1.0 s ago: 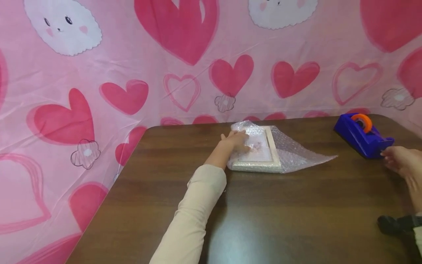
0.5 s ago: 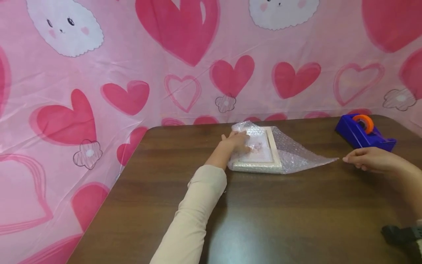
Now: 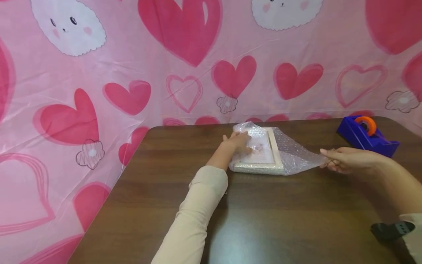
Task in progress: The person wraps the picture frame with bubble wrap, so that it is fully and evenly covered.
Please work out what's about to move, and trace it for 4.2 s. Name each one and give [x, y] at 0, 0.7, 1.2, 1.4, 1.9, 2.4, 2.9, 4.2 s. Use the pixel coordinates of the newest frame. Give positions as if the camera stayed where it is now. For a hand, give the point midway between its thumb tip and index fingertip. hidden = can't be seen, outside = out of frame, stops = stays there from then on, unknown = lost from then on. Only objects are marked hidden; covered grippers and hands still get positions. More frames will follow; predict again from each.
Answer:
clear bubble wrap sheet: [278, 152] [262, 149] [258, 148] stops
right hand: [326, 164] [288, 150] [267, 158] [262, 161] [259, 165] [257, 168] [259, 163] [258, 143]

